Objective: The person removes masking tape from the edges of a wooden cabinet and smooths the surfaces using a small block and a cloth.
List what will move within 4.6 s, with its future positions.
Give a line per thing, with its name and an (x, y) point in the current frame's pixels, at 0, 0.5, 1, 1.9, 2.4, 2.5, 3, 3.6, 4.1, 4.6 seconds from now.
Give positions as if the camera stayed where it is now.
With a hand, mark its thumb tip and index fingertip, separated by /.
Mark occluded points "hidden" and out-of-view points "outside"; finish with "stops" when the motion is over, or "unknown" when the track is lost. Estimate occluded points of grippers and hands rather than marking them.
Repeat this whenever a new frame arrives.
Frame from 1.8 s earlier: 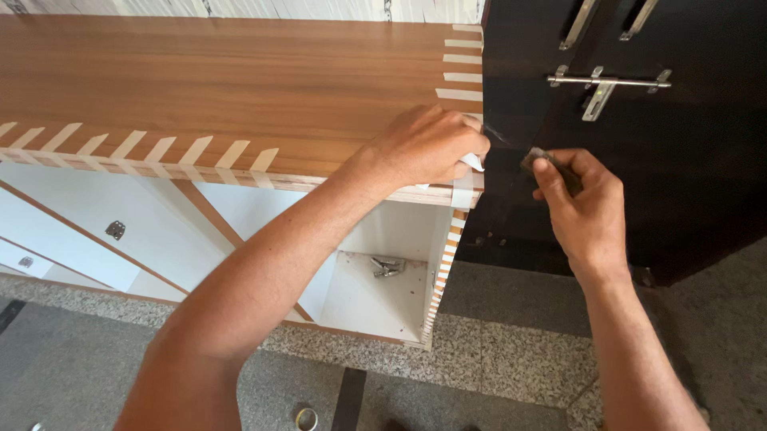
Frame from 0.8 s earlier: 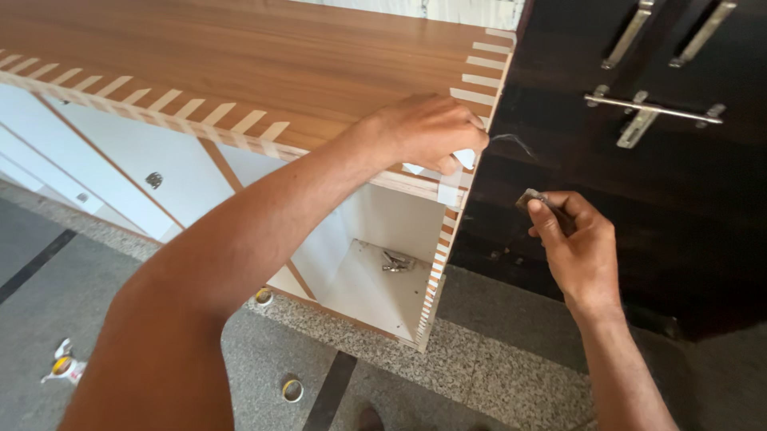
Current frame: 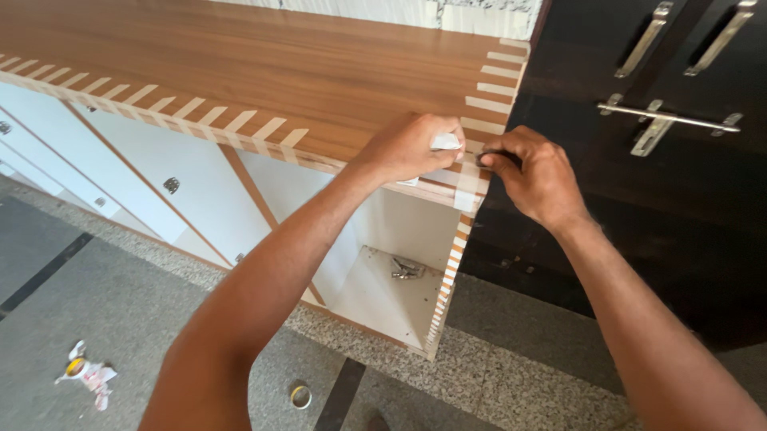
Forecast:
small dark scraper block: (490, 157) (487, 151) (480, 146) (509, 149) (428, 141) (426, 143) (460, 119) (456, 108) (418, 115) (369, 124)
crumpled wad of masking tape: (443, 141) (440, 148) (443, 147) (421, 228) (420, 248) (395, 228) (409, 169) (412, 174) (410, 256) (323, 239)
left hand: (459, 155)/(458, 145) (454, 160)/(453, 147) (456, 159)/(456, 147) (437, 238)/(424, 216) (432, 237)/(415, 239) (411, 216)/(398, 219) (404, 174)/(398, 157) (432, 174)/(413, 161) (404, 256)/(403, 241) (332, 239)/(318, 232)
right hand: (485, 159)/(485, 157) (481, 157)/(478, 151) (477, 154)/(469, 152) (503, 151)/(498, 153) (423, 151)/(423, 143) (421, 151)/(419, 143) (457, 119)/(451, 122) (452, 108)/(449, 111) (412, 124)/(409, 118) (368, 128)/(362, 124)

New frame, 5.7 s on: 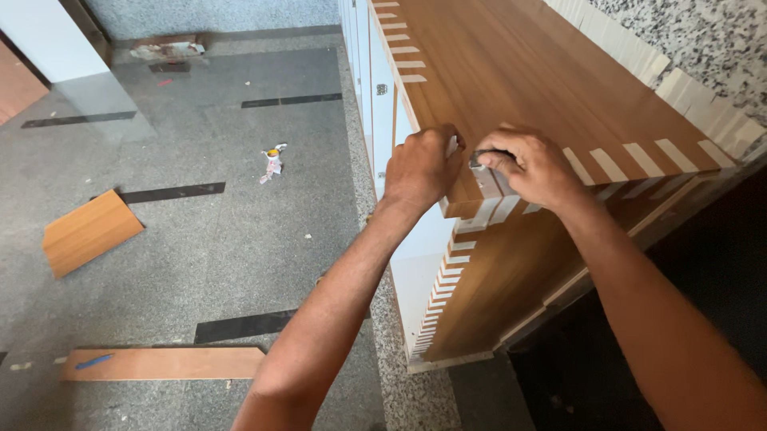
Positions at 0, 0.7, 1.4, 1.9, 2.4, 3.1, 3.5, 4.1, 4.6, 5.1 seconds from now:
small dark scraper block: (487, 157) (519, 91) (523, 124) (522, 126) (541, 98) (503, 141) (535, 113) (561, 115) (544, 123) (600, 93)
crumpled wad of masking tape: (453, 145) (483, 223) (519, 315) (487, 173) (496, 249) hidden hidden (520, 296) (537, 249) (555, 200)
left hand: (457, 152)/(456, 143) (470, 136)/(465, 125) (540, 323)/(548, 320) (500, 139)/(499, 120) (486, 244)/(491, 211) (472, 155)/(464, 150) (483, 161)/(478, 161) (537, 284)/(520, 278) (521, 126)/(522, 111) (552, 187)/(557, 168)
right hand: (479, 158)/(480, 152) (516, 90)/(514, 93) (518, 124)/(517, 120) (516, 126)/(512, 120) (536, 94)/(530, 100) (495, 142)/(495, 131) (534, 111)/(526, 111) (554, 114)/(553, 107) (537, 126)/(534, 117) (600, 89)/(592, 91)

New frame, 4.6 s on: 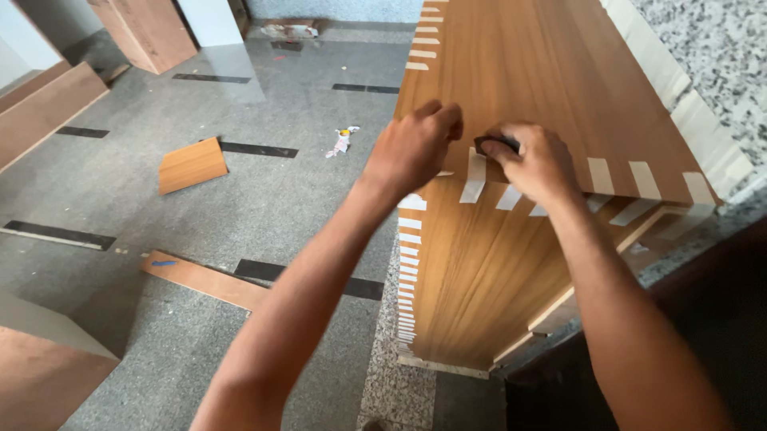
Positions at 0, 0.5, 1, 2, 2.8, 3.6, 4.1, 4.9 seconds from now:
small dark scraper block: (493, 144) (555, 124) (531, 152) (565, 155) (587, 171) (633, 173) (736, 201) (708, 314)
crumpled wad of masking tape: (450, 258) (475, 217) hidden hidden (509, 268) (548, 226) (540, 184) (594, 201)
left hand: (452, 141)/(453, 127) (476, 204)/(482, 187) (475, 159)/(473, 142) (515, 194)/(514, 168) (544, 221)/(535, 215) (586, 190)/(591, 180) (604, 241)/(614, 223) (646, 167)/(668, 155)
right hand: (482, 145)/(487, 137) (553, 120)/(550, 122) (524, 154)/(529, 148) (551, 155)/(544, 151) (577, 173)/(575, 164) (624, 171)/(628, 162) (725, 192)/(739, 180) (709, 314)/(722, 306)

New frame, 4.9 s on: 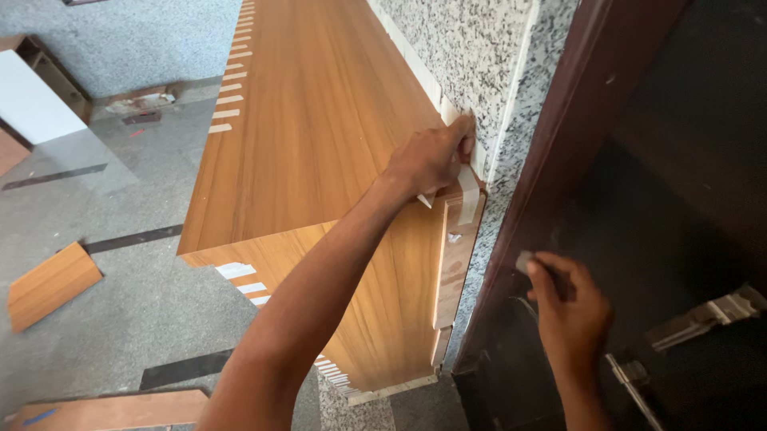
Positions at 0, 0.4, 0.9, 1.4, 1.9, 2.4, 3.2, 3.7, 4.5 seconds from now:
small dark scraper block: (533, 267) (514, 297) (518, 317) (522, 342) (516, 351) (386, 307) (280, 277) (281, 267) (299, 262)
crumpled wad of masking tape: (427, 199) (426, 201) (428, 197) (430, 196) (383, 271) (327, 360) (234, 297) (218, 293) (235, 295)
left hand: (453, 159)/(464, 145) (463, 170)/(462, 142) (462, 167)/(461, 148) (462, 163)/(462, 154) (456, 222)/(462, 205) (325, 357)/(310, 319) (242, 286)/(233, 276) (238, 277)/(222, 269) (242, 273)/(225, 271)
right hand: (532, 267)/(541, 257) (511, 296)/(516, 286) (514, 317)/(518, 306) (519, 339)/(522, 333) (515, 346)/(519, 339) (383, 309)/(382, 297) (277, 274)/(289, 273) (278, 264)/(290, 260) (297, 262)/(308, 256)

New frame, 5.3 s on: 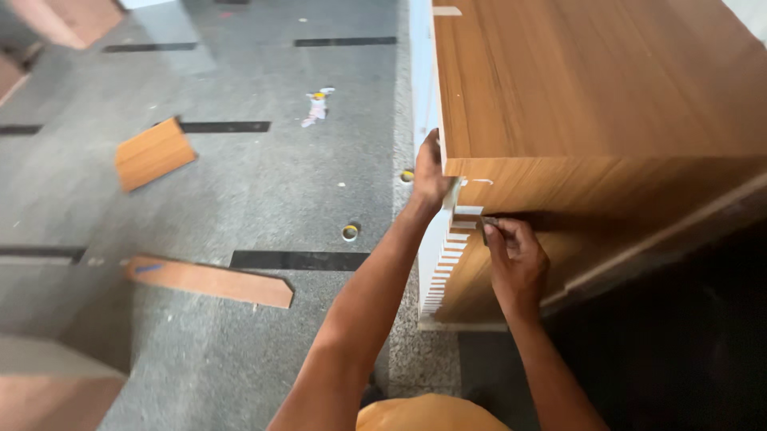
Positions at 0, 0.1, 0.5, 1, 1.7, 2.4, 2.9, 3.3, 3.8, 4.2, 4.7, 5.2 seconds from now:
small dark scraper block: (490, 229) (486, 236) (490, 248) (486, 243) (489, 259) (396, 247) (460, 282) (471, 254) (494, 274) (484, 292) (471, 257) (463, 258)
crumpled wad of masking tape: (431, 224) (428, 225) (416, 228) (429, 233) (450, 241) (437, 186) (419, 227) (425, 242) (447, 263) (431, 238) (415, 212) (418, 271)
left hand: (460, 152)/(450, 132) (446, 135)/(453, 125) (422, 189)/(425, 197) (461, 246)/(469, 228) (460, 238)/(453, 231) (439, 184)/(433, 170) (425, 223)/(427, 224) (443, 230)/(433, 232) (460, 258)/(457, 243) (466, 256)/(464, 249) (429, 205)/(424, 201) (420, 230)/(423, 233)
right hand: (489, 229)/(496, 224) (488, 229)/(492, 226) (493, 244)/(499, 240) (491, 243)/(495, 239) (493, 256)/(495, 255) (393, 248)/(404, 239) (458, 277)/(460, 273) (480, 252)/(484, 249) (492, 275)/(502, 263) (484, 287)/(494, 282) (468, 256)/(473, 253) (460, 259)/(463, 254)

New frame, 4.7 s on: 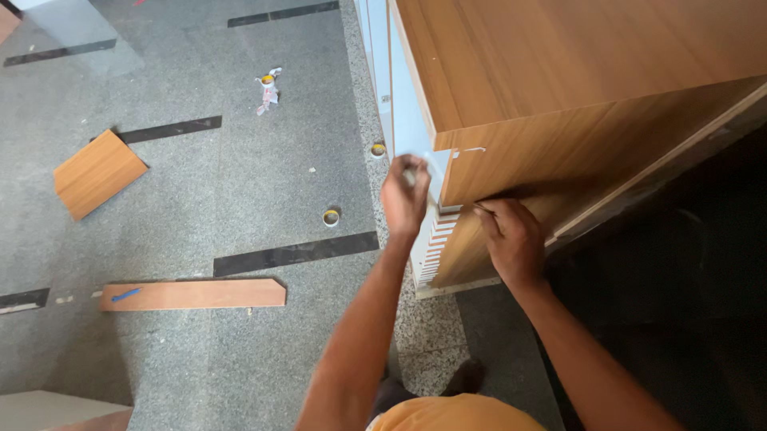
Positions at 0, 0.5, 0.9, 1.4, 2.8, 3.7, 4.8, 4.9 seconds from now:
small dark scraper block: (482, 210) (474, 213) (496, 230) (490, 230) (465, 231) (484, 257) (461, 248) (457, 247)
crumpled wad of masking tape: (410, 177) (425, 237) (447, 232) (411, 210) (461, 282) (465, 279) (428, 199) (424, 198)
left hand: (424, 167)/(418, 164) (419, 195)/(422, 198) (463, 209)/(452, 216) (417, 212)/(407, 208) (450, 236)/(454, 238) (450, 225)/(445, 230) (425, 178)/(420, 167) (415, 189)/(418, 179)
right hand: (479, 210)/(483, 206) (471, 214)/(473, 208) (491, 232)/(496, 225) (482, 233)/(487, 226) (466, 230)/(471, 228) (480, 258)/(485, 252) (466, 242)/(463, 241) (464, 240)/(460, 240)

